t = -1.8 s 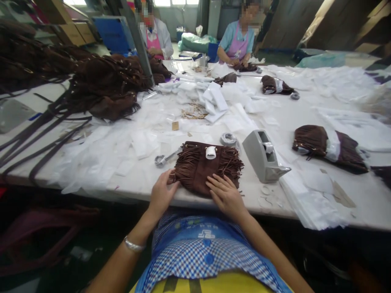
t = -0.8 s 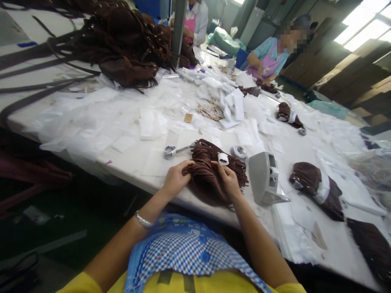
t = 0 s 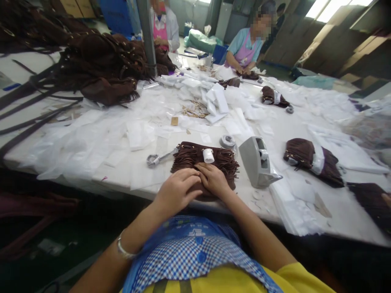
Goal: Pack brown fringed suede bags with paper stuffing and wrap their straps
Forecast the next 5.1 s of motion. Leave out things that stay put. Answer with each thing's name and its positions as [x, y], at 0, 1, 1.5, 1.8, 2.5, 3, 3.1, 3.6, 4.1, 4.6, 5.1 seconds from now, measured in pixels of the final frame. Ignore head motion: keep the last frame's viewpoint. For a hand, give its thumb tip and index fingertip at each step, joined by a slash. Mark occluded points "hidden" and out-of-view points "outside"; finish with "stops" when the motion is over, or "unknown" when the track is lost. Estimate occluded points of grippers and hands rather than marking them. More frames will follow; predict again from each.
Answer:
coiled strap in white wrap: [228, 142] [228, 142] [228, 142] [228, 142] [228, 142] [228, 142] [228, 142] [228, 142] [228, 142] [225, 142] [213, 144]
left hand: [196, 189]/[198, 183] [202, 184]/[205, 171] [202, 195]/[207, 181] [202, 195]/[205, 181] [202, 195]/[205, 181] [202, 195]/[205, 181] [201, 195]/[204, 181] [200, 195]/[204, 182] [197, 198]/[204, 186] [200, 200]/[206, 192] [189, 155]/[195, 155]
right hand: [199, 173]/[194, 166] [246, 182]/[238, 174] [230, 189]/[229, 187] [221, 191]/[217, 181] [241, 196]/[237, 194] [248, 186]/[242, 185] [238, 184]/[230, 179] [215, 163]/[211, 157] [211, 184]/[205, 178] [228, 141]/[232, 143] [219, 142]/[218, 138]

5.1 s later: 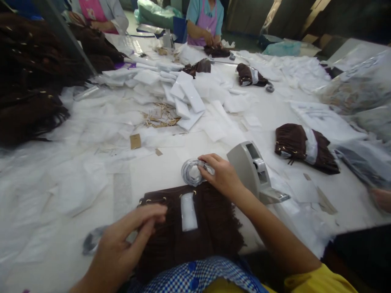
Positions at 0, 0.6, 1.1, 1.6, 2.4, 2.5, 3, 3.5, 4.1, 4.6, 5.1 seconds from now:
brown fringed suede bag: [189, 230] [190, 226] [189, 224] [188, 227] [190, 230] [191, 229] [197, 214] stops
coiled strap in white wrap: [193, 172] [199, 191] hidden hidden hidden hidden hidden hidden hidden hidden hidden
coiled strap in white wrap with a loose tail: [95, 241] [95, 241] hidden hidden [107, 195] [121, 174] [162, 165] stops
left hand: [155, 218]/[167, 209] [192, 211]/[197, 210] [188, 195]/[190, 195] [176, 180]/[176, 173] [106, 203]/[114, 188] [114, 188]/[116, 172] [152, 171]/[154, 160] [191, 136]/[194, 135] [205, 135]/[213, 132] [205, 126]/[209, 122] [175, 177]/[179, 165]
right hand: [200, 168]/[197, 161] [198, 183]/[193, 180] [196, 187]/[198, 199] [192, 181]/[193, 176] [190, 186]/[190, 189] [190, 186]/[188, 187] [189, 190]/[186, 190] [189, 187]/[185, 186] [190, 187]/[187, 187] [195, 187]/[184, 183] [201, 192]/[194, 182]

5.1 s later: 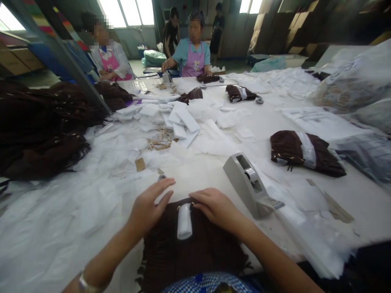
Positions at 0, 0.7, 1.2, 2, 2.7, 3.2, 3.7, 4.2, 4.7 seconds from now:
brown fringed suede bag: [191, 247] [191, 247] [191, 247] [191, 247] [192, 241] [185, 239] stops
flat white stuffing pad: [187, 118] [185, 118] [195, 151] [203, 226] outside [203, 292] [225, 288] stops
left hand: [171, 192]/[174, 181] [174, 254]/[179, 242] outside/[206, 289] [180, 292]/[203, 272] outside/[202, 284] outside/[205, 280] outside/[205, 285] outside/[203, 280] outside/[204, 280]
right hand: [196, 204]/[189, 196] [176, 137]/[177, 125] [219, 164]/[214, 144] [228, 246]/[208, 235] outside outside/[204, 288] outside [280, 198]/[282, 197] [286, 195]/[289, 191]

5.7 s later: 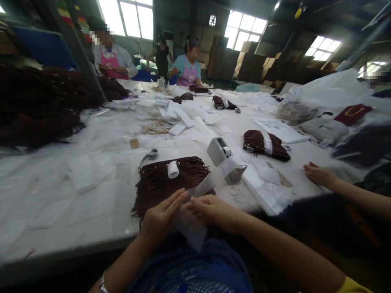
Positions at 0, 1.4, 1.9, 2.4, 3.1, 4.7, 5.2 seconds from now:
brown fringed suede bag: [174, 189] [174, 189] [174, 189] [177, 194] [184, 193] hidden [167, 190]
long translucent white paper strip: [208, 184] [176, 174] [168, 179] [161, 176] [172, 176] hidden [152, 178]
left hand: [178, 210]/[188, 194] [169, 208]/[178, 197] unknown
right hand: [191, 198]/[184, 214] [185, 140]/[189, 130] [171, 157]/[165, 152] [174, 160]/[166, 159] [172, 161]/[168, 160] unknown

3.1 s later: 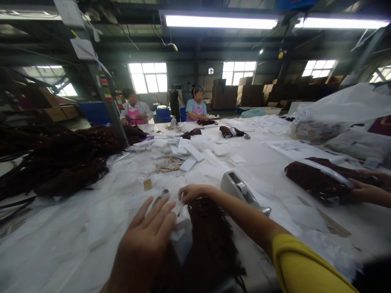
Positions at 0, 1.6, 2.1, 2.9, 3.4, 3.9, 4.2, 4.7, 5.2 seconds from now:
brown fringed suede bag: [199, 248] hidden [180, 245] [168, 218] [181, 221] [176, 212] [178, 218] [187, 247] [189, 251]
long translucent white paper strip: [182, 228] hidden [162, 230] [143, 267] [160, 251] [153, 237] [164, 251] [177, 246] [185, 249]

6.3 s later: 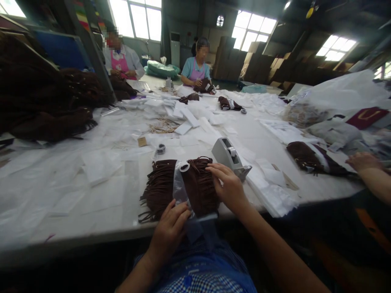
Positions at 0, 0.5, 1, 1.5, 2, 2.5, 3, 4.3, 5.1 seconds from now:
long translucent white paper strip: [180, 187] [179, 186] [180, 185] [124, 152] [192, 140] [202, 132] [189, 204] [195, 208] [190, 193]
left hand: [187, 221]/[191, 213] [187, 220]/[192, 212] [169, 217]/[176, 203] [142, 148]/[128, 113] [183, 146]/[188, 131] [204, 119]/[203, 107] [192, 246]/[192, 234] [188, 198]/[197, 194] [187, 208]/[197, 195]
right hand: [216, 176]/[205, 169] [217, 166]/[208, 160] [191, 179]/[182, 175] [190, 181]/[183, 176] [191, 180]/[183, 177] [192, 180]/[184, 177] [193, 181]/[187, 183] [196, 183]/[188, 182] [227, 214]/[226, 213]

